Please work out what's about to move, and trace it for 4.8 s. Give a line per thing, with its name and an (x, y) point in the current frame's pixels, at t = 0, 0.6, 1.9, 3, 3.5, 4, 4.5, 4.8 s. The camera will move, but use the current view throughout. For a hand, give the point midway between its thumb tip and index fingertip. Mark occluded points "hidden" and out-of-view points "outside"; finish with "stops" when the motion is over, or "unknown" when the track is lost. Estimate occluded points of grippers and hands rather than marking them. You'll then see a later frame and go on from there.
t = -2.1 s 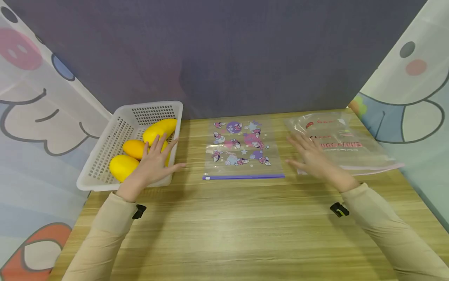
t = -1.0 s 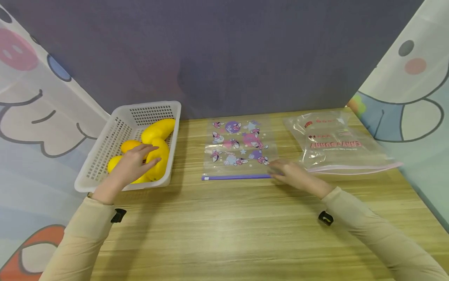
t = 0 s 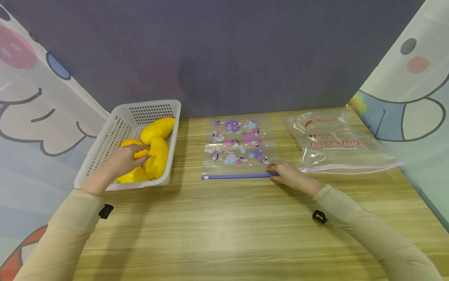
large yellow mango: (157, 158) (157, 158) (157, 158) (158, 159) (156, 157) (152, 151) (148, 143) (150, 140)
left hand: (143, 153) (145, 149) (151, 145) (155, 154) (151, 149) (147, 145) (142, 135) (142, 132)
right hand: (270, 177) (269, 174) (269, 171) (269, 169) stops

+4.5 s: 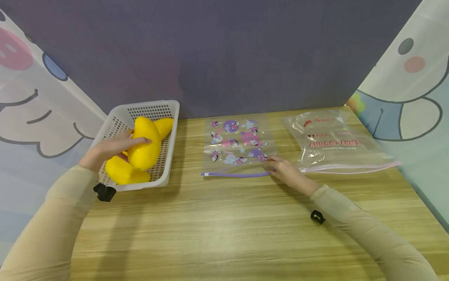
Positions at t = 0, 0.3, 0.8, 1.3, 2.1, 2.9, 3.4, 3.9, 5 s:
large yellow mango: (145, 144) (148, 141) (156, 141) (178, 153) (213, 172) (235, 186) (241, 187) (243, 183) (243, 177)
left hand: (140, 136) (140, 133) (150, 134) (173, 143) (212, 164) (236, 178) (242, 179) (243, 175) (238, 171)

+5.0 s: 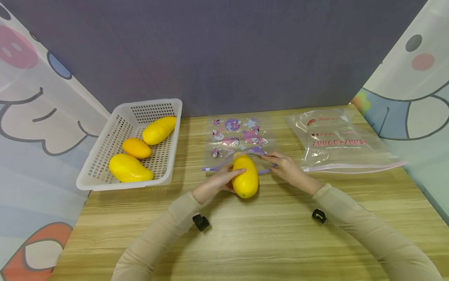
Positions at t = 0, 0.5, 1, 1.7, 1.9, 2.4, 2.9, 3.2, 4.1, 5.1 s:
large yellow mango: (246, 176) (246, 178) (246, 178) (246, 166) (246, 164) (244, 156) (242, 153) (242, 153) (241, 146) (240, 146)
left hand: (241, 170) (240, 176) (248, 192) (249, 181) (250, 178) (246, 172) (244, 172) (244, 173) (249, 175) (247, 184)

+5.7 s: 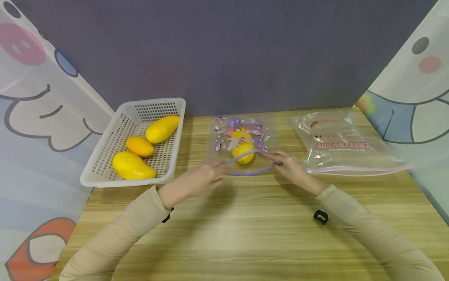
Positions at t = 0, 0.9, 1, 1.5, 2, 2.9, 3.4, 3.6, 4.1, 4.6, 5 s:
left hand: (228, 178) (176, 147) (171, 144) (159, 135) (159, 130) (155, 123) (155, 126) stops

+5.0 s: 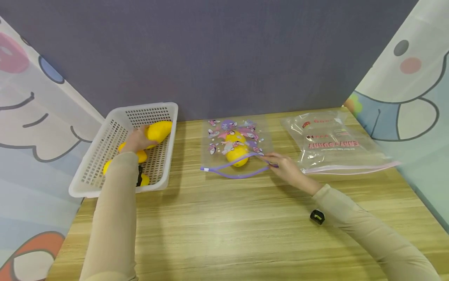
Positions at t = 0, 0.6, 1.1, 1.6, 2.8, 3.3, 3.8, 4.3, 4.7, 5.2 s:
large yellow mango: (156, 133) (156, 132) (155, 126) (152, 124) (159, 115) (176, 124) (199, 148) (220, 170) (231, 177) (238, 181)
left hand: (147, 133) (146, 132) (142, 128) (138, 125) (146, 118) (162, 129) (185, 156) (207, 178) (219, 186) (229, 190)

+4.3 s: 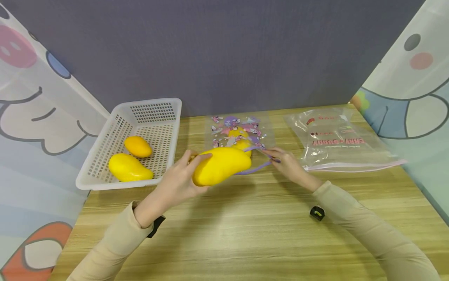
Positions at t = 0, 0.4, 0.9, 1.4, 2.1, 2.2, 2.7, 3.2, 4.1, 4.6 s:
large yellow mango: (221, 165) (232, 173) (239, 177) (242, 174) (246, 169) (247, 169) (246, 166) (246, 166) (250, 158) (252, 151)
left hand: (208, 174) (220, 181) (230, 186) (233, 184) (239, 178) (239, 178) (242, 175) (242, 176) (247, 176) (248, 170)

